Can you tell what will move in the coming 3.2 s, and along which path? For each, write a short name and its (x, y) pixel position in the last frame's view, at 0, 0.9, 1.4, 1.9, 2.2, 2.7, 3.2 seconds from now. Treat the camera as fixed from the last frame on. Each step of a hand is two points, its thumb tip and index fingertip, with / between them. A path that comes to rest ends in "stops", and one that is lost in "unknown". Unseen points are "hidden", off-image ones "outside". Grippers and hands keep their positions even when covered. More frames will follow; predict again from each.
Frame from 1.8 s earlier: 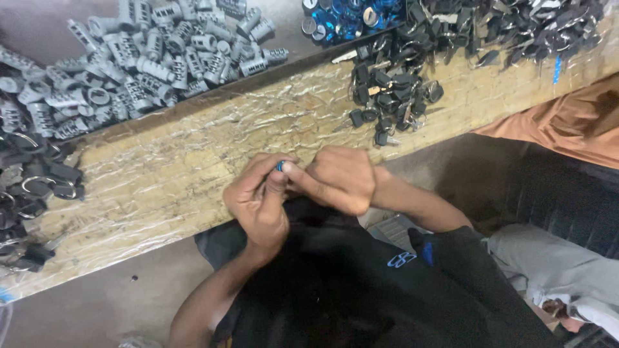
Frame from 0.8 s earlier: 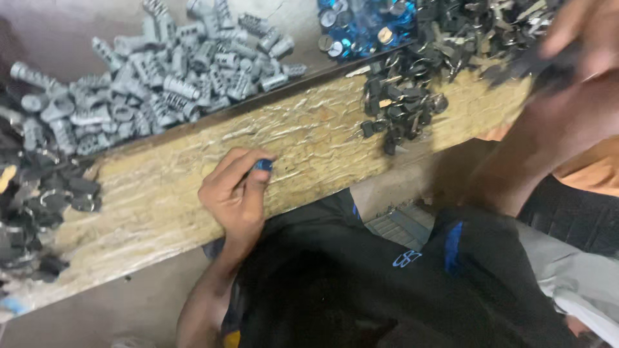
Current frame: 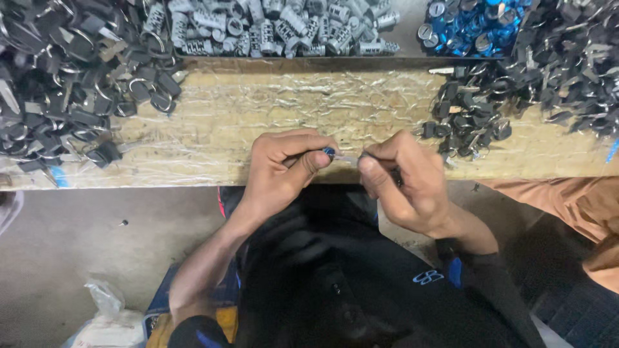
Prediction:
grey lock cylinder with blue cap: (328, 153) (337, 123) (342, 106) (341, 100) (329, 103) stops
bunch of black-headed keys: (382, 169) (382, 114) (382, 81) stops
left hand: (331, 159)/(336, 154) (349, 136)/(356, 120) (339, 133)/(342, 113) (343, 118)/(345, 105) (347, 129)/(356, 127) (308, 107)/(305, 111) (313, 112)/(311, 115)
right hand: (364, 160)/(373, 161) (357, 131)/(359, 120) unknown

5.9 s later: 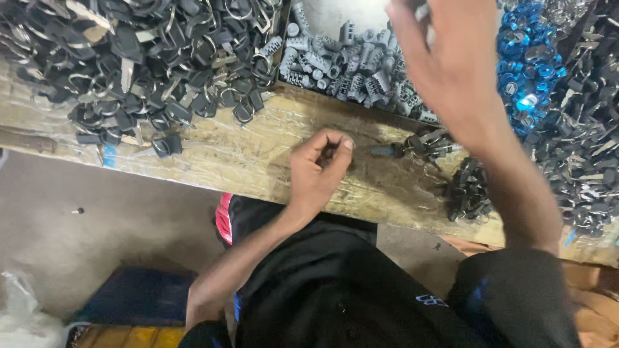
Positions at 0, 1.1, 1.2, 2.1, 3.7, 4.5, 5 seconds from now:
grey lock cylinder with blue cap: hidden hidden hidden hidden (359, 176) (364, 167) (395, 205)
left hand: (352, 144)/(353, 149) (373, 186)/(380, 188) (372, 182)/(379, 183) (375, 164)/(377, 172) (359, 171)/(360, 166) (365, 167)/(362, 162) (394, 210)/(388, 202)
right hand: (407, 50)/(412, 49) (384, 192)/(397, 190) (386, 186)/(399, 178) (472, 69)/(485, 51) (450, 138)/(453, 134) (485, 66)/(485, 66) (399, 203)/(403, 196)

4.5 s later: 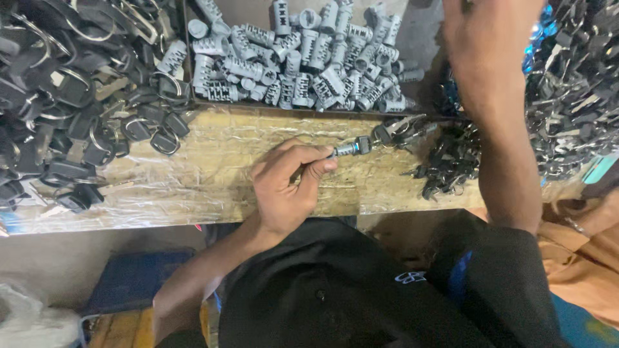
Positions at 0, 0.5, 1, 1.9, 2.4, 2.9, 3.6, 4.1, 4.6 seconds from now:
grey lock cylinder with blue cap: (345, 149) (345, 149) (345, 149) (345, 149) (351, 163) hidden hidden (396, 157) (396, 157)
bunch of black-headed keys: (397, 133) (397, 133) (397, 133) (386, 132) (385, 128) (375, 208) (376, 194) (392, 141) (392, 141)
grey lock cylinder with blue cap: (327, 158) (366, 196) (360, 208) (302, 156) (300, 163) (326, 200) (350, 184) (337, 155) (347, 154)
left hand: (329, 156)/(324, 152) (364, 201)/(357, 194) (365, 209)/(370, 205) (304, 156)/(305, 145) (306, 162)/(307, 152) (322, 209)/(332, 186) (351, 183)/(353, 171) (341, 168)/(359, 149) (343, 155)/(344, 142)
right hand: (461, 8)/(461, 9) (369, 191)/(373, 185) (342, 214)/(360, 210) (371, 141)/(393, 136) (360, 137)/(375, 127) (387, 198)/(379, 191) (368, 180)/(363, 172) (489, 32)/(495, 15) outside

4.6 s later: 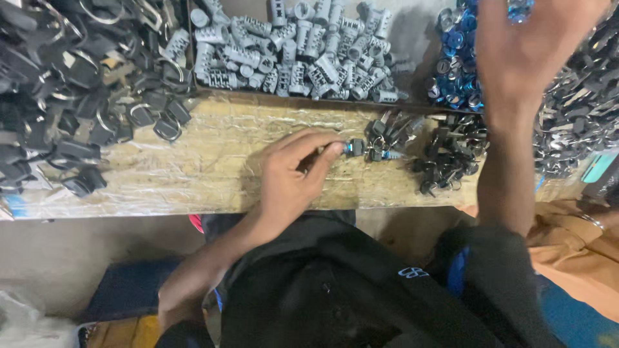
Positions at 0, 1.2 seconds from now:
left hand: (340, 149)/(341, 137) (328, 147)/(328, 144)

